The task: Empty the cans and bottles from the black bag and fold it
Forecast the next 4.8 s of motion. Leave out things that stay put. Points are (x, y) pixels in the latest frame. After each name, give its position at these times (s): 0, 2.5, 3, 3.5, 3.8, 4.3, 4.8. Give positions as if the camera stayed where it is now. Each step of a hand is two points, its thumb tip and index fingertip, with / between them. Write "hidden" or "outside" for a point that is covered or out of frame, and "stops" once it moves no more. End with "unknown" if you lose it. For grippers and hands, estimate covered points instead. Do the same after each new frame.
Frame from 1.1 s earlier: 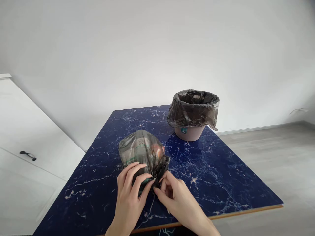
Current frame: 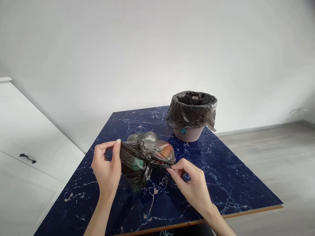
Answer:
black plastic bag: (145, 157) (123, 190) (126, 187) (142, 185) (142, 186) (141, 186) (139, 186)
orange soda can: hidden (136, 195) (133, 194) (37, 205) (79, 167) (83, 166) (83, 166)
left hand: (119, 142)/(116, 144) (139, 201)/(141, 182) (126, 209)/(120, 186) (39, 201)/(5, 196) (84, 160)/(67, 158) (81, 191)/(75, 192) (116, 202)/(111, 223)
right hand: (171, 169)/(173, 176) (154, 153)/(160, 163) (157, 156)/(163, 161) (165, 148)/(171, 153) (164, 149)/(170, 154) (163, 149)/(169, 155) (161, 152)/(169, 159)

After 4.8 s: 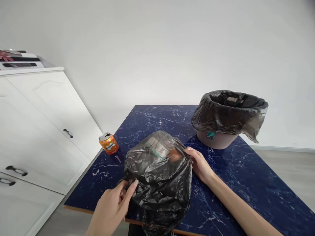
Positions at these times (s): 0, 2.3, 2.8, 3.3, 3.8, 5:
black plastic bag: (158, 177) (168, 177) (167, 179) (166, 179) (163, 180) (166, 171)
clear plastic bottle with teal cap: hidden (58, 184) (88, 159) (93, 154) (95, 150) (95, 150)
left hand: (136, 186)/(129, 202) (41, 190)/(31, 187) (79, 156)/(74, 150) (94, 146)/(84, 128) (125, 202)/(140, 192) (172, 166)/(176, 170)
right hand: (184, 150)/(191, 158) (195, 150)/(196, 150) (194, 151)/(195, 151) (193, 151)/(195, 152) (194, 150)/(195, 152) (195, 147)/(196, 150)

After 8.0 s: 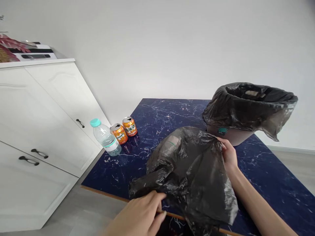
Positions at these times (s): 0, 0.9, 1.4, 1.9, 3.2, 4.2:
black plastic bag: (190, 174) (188, 171) (185, 169) (184, 169) (177, 175) (190, 183)
clear plastic bottle with teal cap: (167, 149) (167, 149) (167, 149) (167, 149) (156, 157) (174, 167)
left hand: (162, 216)/(169, 206) (167, 205)/(177, 215) (155, 170)/(163, 160) (160, 154)/(158, 154) (148, 167)/(140, 154) (167, 182)/(170, 162)
right hand: (215, 140)/(215, 135) (214, 138)/(211, 134) (213, 137)/(207, 134) (211, 138)/(207, 136) (199, 149)/(193, 141) (197, 145)/(191, 141)

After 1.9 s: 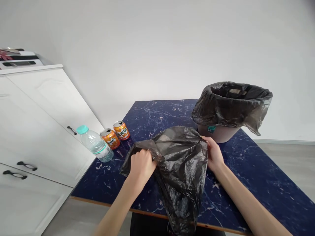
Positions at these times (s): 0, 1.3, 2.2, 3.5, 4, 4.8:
black plastic bag: (176, 170) (167, 178) (180, 184) hidden (192, 178) (189, 180)
clear plastic bottle with teal cap: (165, 139) (145, 161) (163, 170) (113, 186) (120, 134) (117, 132)
left hand: (152, 157)/(150, 158) (137, 172)/(130, 159) (156, 186)/(158, 165) (84, 186)/(85, 175) (124, 119)/(121, 117) (121, 119)/(112, 110)
right hand: (200, 138)/(197, 136) (189, 149)/(184, 141) (186, 145)/(181, 142) unknown

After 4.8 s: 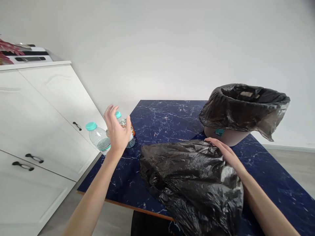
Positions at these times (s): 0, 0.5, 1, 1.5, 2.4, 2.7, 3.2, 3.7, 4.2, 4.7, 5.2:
black plastic bag: (196, 182) (205, 189) (218, 186) (235, 178) (176, 167) (176, 168) (171, 173) (173, 172) (190, 171) (194, 175) (209, 170)
left hand: (129, 117)/(121, 107) (171, 161)/(162, 144) (187, 158)/(187, 152) (180, 107)/(177, 93) (179, 170)/(178, 161) (180, 161)/(175, 148) (177, 162)/(177, 149) (168, 147)/(165, 139) (179, 181)/(182, 162) (160, 206)/(181, 209) (188, 151)/(200, 138)
right hand: (210, 138)/(204, 141) (242, 185)/(243, 162) unknown

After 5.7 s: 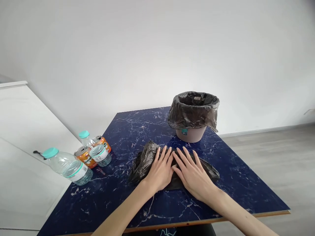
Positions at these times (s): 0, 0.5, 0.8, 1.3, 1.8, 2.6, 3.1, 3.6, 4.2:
black plastic bag: (172, 168) (170, 167) (170, 167) (173, 169) (166, 189) (192, 181) (191, 181) (195, 184) (194, 190)
left hand: (175, 166)/(176, 152) (151, 161)/(153, 150) (147, 163)/(149, 153) (143, 173)/(146, 161) (126, 159)/(130, 158) (172, 181)/(178, 168) (167, 177)/(178, 170) (168, 170)/(169, 154) (178, 171)/(175, 168)
right hand: (175, 169)/(172, 153) (179, 166)/(176, 154) (181, 167)/(176, 154) (170, 188)/(165, 169) (146, 226)/(140, 199) (199, 172)/(211, 151) (189, 216)/(177, 198) unknown

